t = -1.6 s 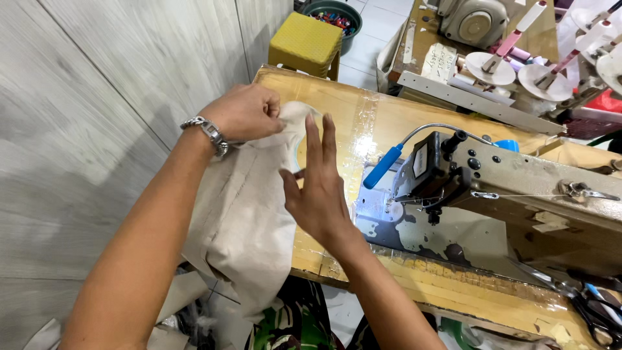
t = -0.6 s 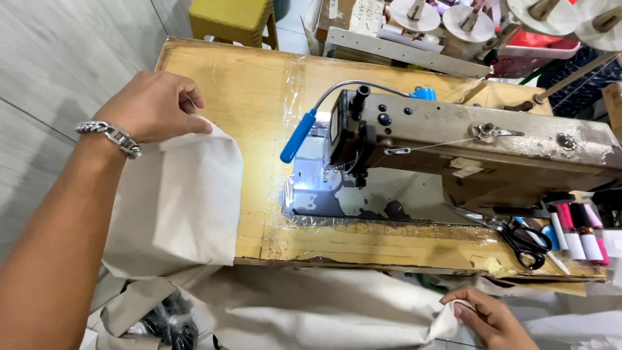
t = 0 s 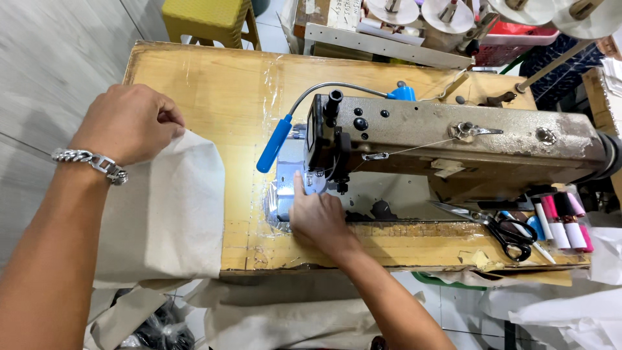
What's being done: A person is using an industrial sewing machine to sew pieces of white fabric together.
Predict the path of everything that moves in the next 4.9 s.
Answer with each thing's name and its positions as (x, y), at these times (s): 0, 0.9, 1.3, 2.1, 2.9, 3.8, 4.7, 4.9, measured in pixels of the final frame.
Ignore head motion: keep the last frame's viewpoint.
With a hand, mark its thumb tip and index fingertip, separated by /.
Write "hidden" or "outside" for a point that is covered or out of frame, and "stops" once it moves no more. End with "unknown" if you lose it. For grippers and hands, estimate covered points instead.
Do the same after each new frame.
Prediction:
off-white seamed fabric panel: (167, 212) (169, 194) (170, 194) (168, 190) (181, 190) (238, 212) (151, 232) (130, 256)
left hand: (172, 131)/(180, 134) (178, 98)/(183, 101) (182, 94)/(187, 98) (179, 92)/(182, 96) (115, 38)/(113, 36) (201, 174)/(168, 179) (52, 230)/(46, 221) outside
right hand: (306, 207)/(300, 175) (345, 205)/(331, 209) (323, 195)/(302, 171) (321, 187)/(315, 186) (242, 259)/(259, 261) (323, 257)/(331, 237) (242, 239)/(252, 211) (234, 231)/(244, 216)

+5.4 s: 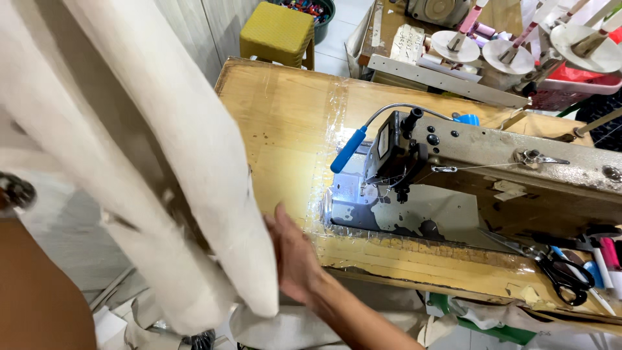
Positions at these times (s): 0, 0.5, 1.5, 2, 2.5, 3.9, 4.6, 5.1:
off-white seamed fabric panel: (165, 156) (205, 199) (233, 136) (228, 135) (232, 126) (237, 196) (246, 194) (251, 192)
right hand: (281, 202)/(233, 215) (305, 199)/(308, 181) (260, 259)/(259, 227) (276, 200)/(267, 183) (269, 162)/(261, 152) (293, 226)/(279, 231) (360, 242)/(371, 218) (346, 251)/(357, 237)

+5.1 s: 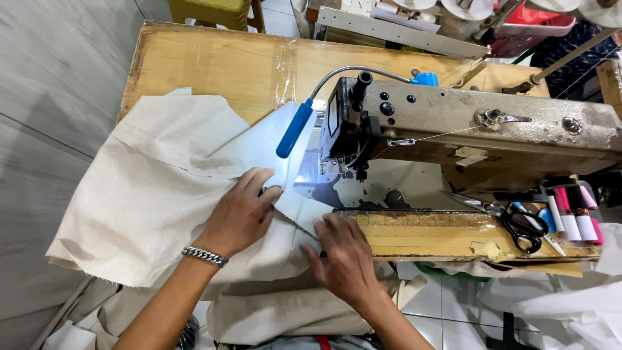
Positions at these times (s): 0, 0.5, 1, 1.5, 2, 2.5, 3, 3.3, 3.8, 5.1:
off-white seamed fabric panel: (190, 190) (193, 190) (193, 190) (191, 188) (189, 191) (194, 187) (194, 185) (195, 183) (201, 187) (204, 186)
left hand: (267, 204)/(277, 191) (283, 176)/(281, 160) (301, 201)/(296, 181) (280, 200)/(287, 185) (281, 203)/(280, 199) (277, 199)/(285, 187) (278, 190)/(282, 187) (278, 181)/(281, 179) (314, 222)/(300, 201) (302, 236)/(292, 197)
right hand: (308, 240)/(319, 222) (341, 180)/(338, 179) (342, 178)/(343, 172) (338, 217)/(328, 210) (322, 203)/(330, 202) (340, 194)/(346, 178) (315, 210)/(327, 186) (322, 196)/(317, 190) (341, 187)/(337, 188) (340, 196)/(345, 190)

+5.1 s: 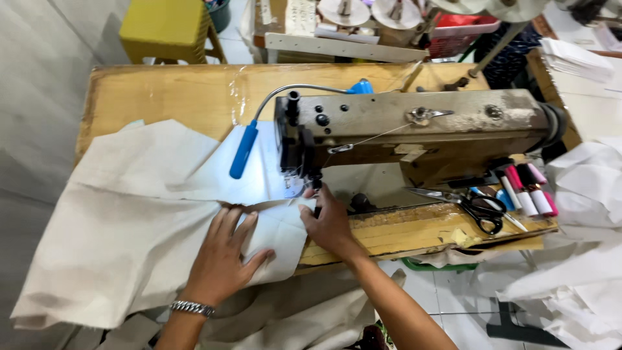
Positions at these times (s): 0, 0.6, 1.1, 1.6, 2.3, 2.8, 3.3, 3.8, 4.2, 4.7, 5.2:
off-white seamed fabric panel: (160, 219) (150, 223) (99, 244) outside (162, 247) (163, 256) (166, 249) (166, 246) (166, 245) stops
left hand: (269, 253)/(253, 217) (309, 271)/(258, 238) (152, 320)/(144, 305) outside (223, 179)/(229, 176) (239, 219)/(242, 210) (247, 216)/(260, 212) (252, 221)/(259, 223) (262, 215)/(277, 208) (268, 215)/(280, 208) (268, 215)/(281, 208)
right hand: (301, 208)/(305, 201) (296, 215)/(287, 216) (212, 235)/(191, 236) outside (292, 221)/(300, 212) (310, 206)/(301, 201) (315, 204)/(301, 197) (313, 200)/(300, 194) (310, 196)/(298, 192) (315, 193)/(314, 196) (305, 201)/(290, 191)

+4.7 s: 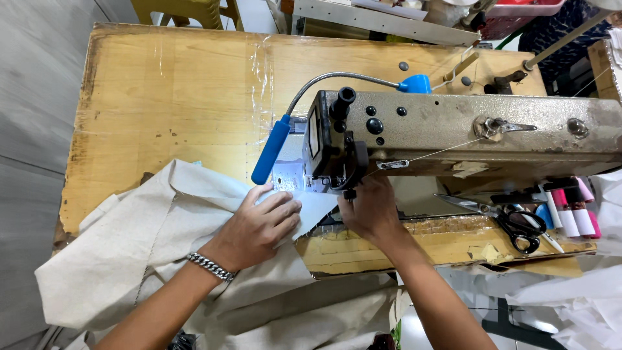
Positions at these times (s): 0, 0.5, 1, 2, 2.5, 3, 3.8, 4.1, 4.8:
right hand: (344, 196)/(342, 198) (331, 204)/(315, 191) (338, 200)/(316, 192) (314, 176)/(326, 149) (326, 188)/(316, 185) (321, 209)/(313, 181) (321, 243)/(310, 222) stops

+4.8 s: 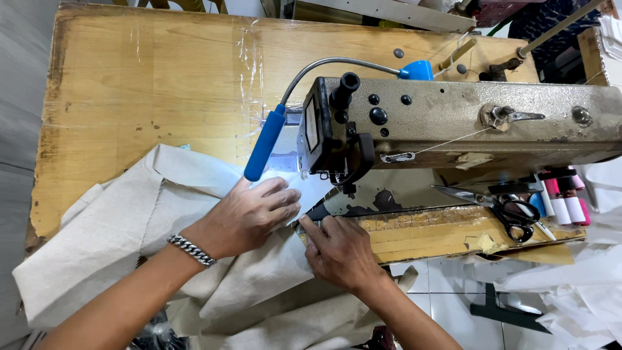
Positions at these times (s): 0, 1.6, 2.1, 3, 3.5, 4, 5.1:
left hand: (290, 211)/(294, 208) (290, 225)/(306, 206) (289, 226)/(305, 205) (288, 224)/(304, 203) (290, 226)/(304, 205) (297, 221)/(309, 205) (291, 222)/(306, 208)

